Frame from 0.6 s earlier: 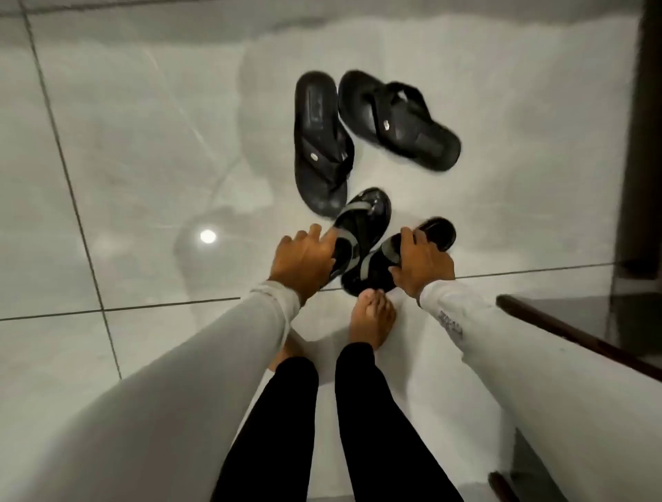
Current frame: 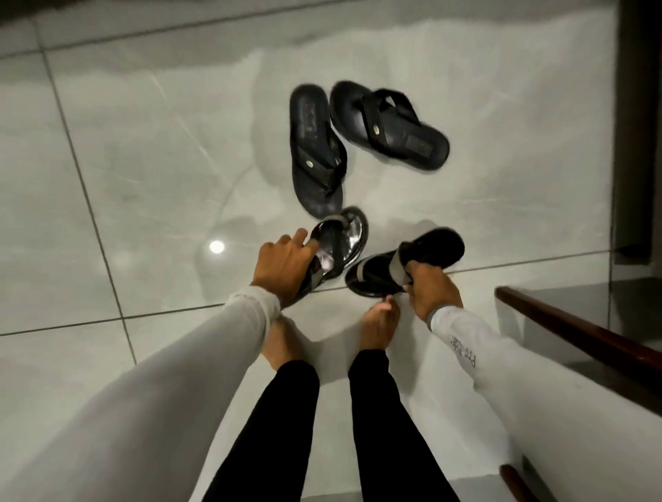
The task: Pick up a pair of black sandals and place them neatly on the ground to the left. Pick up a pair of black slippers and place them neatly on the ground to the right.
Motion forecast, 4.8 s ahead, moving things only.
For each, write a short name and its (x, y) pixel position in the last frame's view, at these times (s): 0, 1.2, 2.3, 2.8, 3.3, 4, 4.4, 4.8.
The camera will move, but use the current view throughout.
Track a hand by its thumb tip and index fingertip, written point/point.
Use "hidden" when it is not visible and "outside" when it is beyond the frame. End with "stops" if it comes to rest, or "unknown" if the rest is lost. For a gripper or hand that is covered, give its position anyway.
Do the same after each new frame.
black sandal with grey straps: (326, 254) (151, 244) (104, 258) (119, 265) stops
black sandal with grey straps: (404, 263) (255, 270) (150, 245) (156, 245) stops
black flip-flop slipper: (317, 151) (317, 151) (317, 151) (317, 151) (317, 151) (282, 160) (306, 151) (352, 125)
black flip-flop slipper: (390, 125) (390, 125) (390, 125) (390, 125) (390, 125) (386, 136) (364, 152) (405, 119)
left hand: (315, 269)/(309, 246) (106, 253)/(105, 249) (84, 263)/(84, 264) (137, 272)/(139, 246) (302, 190)/(299, 169) (297, 185)/(293, 176) (316, 174)/(315, 164) (367, 150)/(368, 138)
right hand: (411, 288)/(409, 278) (237, 298)/(251, 285) (137, 252)/(125, 243) (253, 260)/(244, 231) (384, 167)/(380, 134) (391, 161)/(384, 152) (383, 176)/(373, 164) (422, 156)/(411, 135)

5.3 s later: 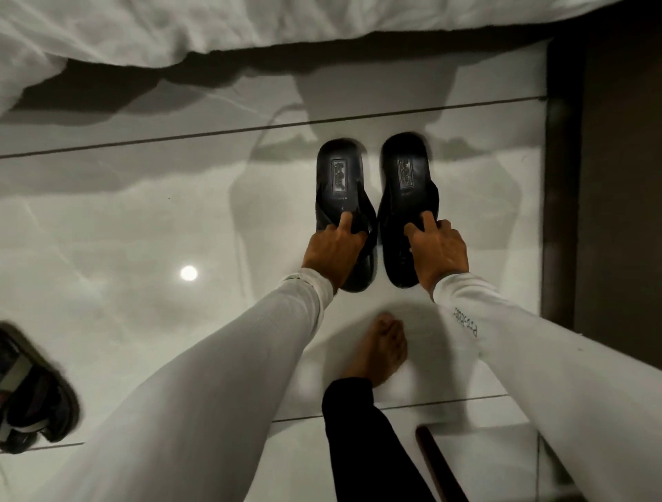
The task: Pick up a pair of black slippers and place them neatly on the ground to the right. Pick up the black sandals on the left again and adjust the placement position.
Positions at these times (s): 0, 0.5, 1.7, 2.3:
black sandal with grey straps: (6, 424) (6, 424) outside outside
black sandal with grey straps: (33, 383) (33, 383) (28, 380) (39, 303)
black flip-flop slipper: (345, 213) (359, 204) hidden hidden
black flip-flop slipper: (408, 208) (419, 202) hidden (91, 327)
left hand: (351, 248)/(357, 234) (353, 252)/(365, 238) outside outside
right hand: (423, 259)/(415, 236) (437, 261)/(424, 225) outside outside/(5, 308)

